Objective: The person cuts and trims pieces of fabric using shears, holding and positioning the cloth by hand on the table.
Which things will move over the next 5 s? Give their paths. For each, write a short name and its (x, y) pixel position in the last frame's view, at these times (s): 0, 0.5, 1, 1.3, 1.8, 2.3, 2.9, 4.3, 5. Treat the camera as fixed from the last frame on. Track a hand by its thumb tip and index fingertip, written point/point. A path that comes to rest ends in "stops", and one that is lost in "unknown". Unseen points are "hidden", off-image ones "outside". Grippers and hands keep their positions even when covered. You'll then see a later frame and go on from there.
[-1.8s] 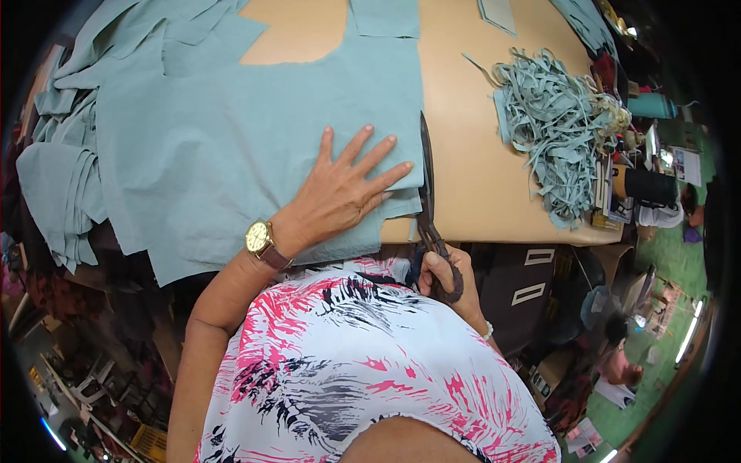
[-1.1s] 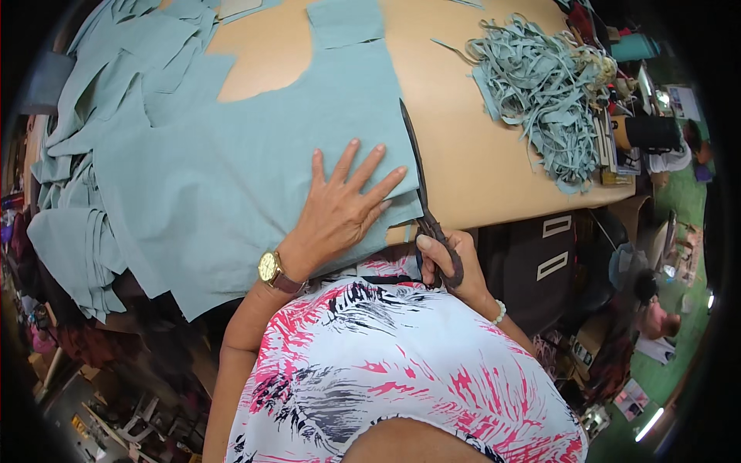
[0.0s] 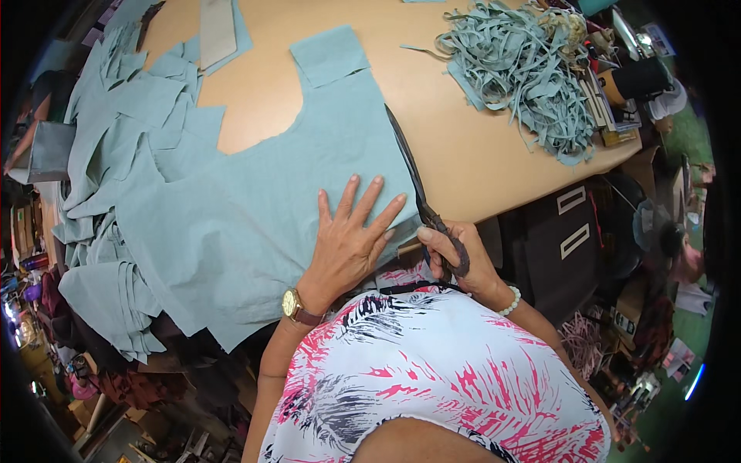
large black shears: (423, 206) (423, 195) (425, 197) (432, 203) (422, 180) (379, 129) (402, 156) (392, 159) (395, 168)
light teal fabric panel: (278, 203) (279, 203) (280, 204) (311, 206) (316, 186) (271, 184) (281, 189) (287, 196) (291, 192)
right hand: (420, 232)/(420, 249) (423, 213)/(430, 239) (419, 216)/(428, 237) (424, 224)/(430, 242) (429, 218)/(438, 233) (390, 205)/(412, 200) (433, 235)/(432, 224) (427, 245)/(405, 220) (409, 241)/(414, 228)

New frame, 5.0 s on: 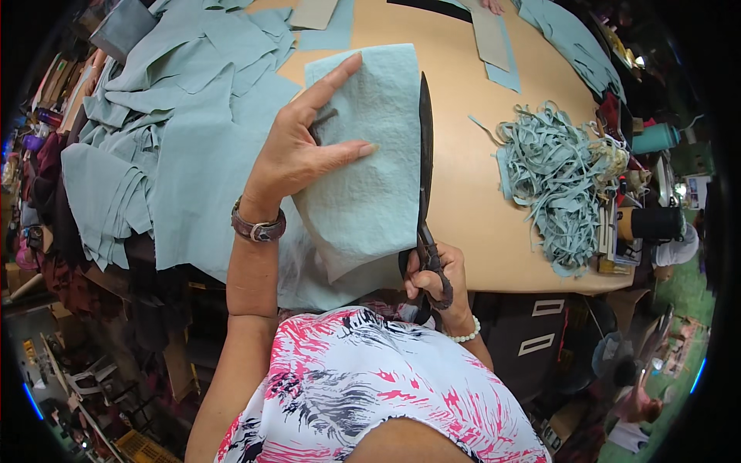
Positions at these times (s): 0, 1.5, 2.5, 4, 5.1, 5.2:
large black shears: (423, 214) (417, 210) (461, 98) (473, 176) (432, 243) (434, 245)
light teal fabric panel: (324, 191) (327, 207) (251, 189) (264, 221) (284, 221) (285, 222)
left hand: (368, 153)/(358, 61) (366, 160)/(342, 84) (256, 178)/(263, 132) (298, 162)/(311, 152) (340, 161)/(357, 147) (340, 165)/(357, 154)
right hand: (408, 278)/(413, 270) (399, 269)/(402, 259) (439, 137)/(454, 118) (448, 229)/(461, 228) (444, 326)/(457, 301) (448, 327)/(457, 302)

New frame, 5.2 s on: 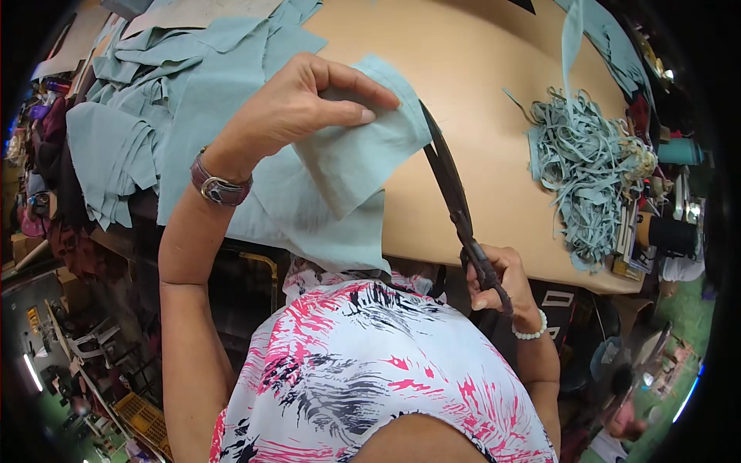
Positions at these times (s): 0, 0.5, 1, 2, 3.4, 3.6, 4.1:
large black shears: (460, 216) (461, 221) (461, 219) (456, 224) (442, 220) (439, 220) (437, 223)
light teal fabric panel: (301, 179) (302, 184) (304, 181) (312, 178) (318, 193) (324, 194) (330, 200)
left hand: (370, 117)/(389, 107) (375, 126)/(395, 113) (377, 129)/(399, 112) (377, 129)/(393, 118) (376, 165)/(395, 152) (379, 172)/(397, 159) (381, 176)/(398, 160)
right hand: (467, 307)/(476, 281) (471, 312)/(477, 285) (468, 313)/(475, 285) (462, 305)/(477, 289) (450, 308)/(459, 284) (445, 307)/(457, 283) (441, 308)/(457, 284)

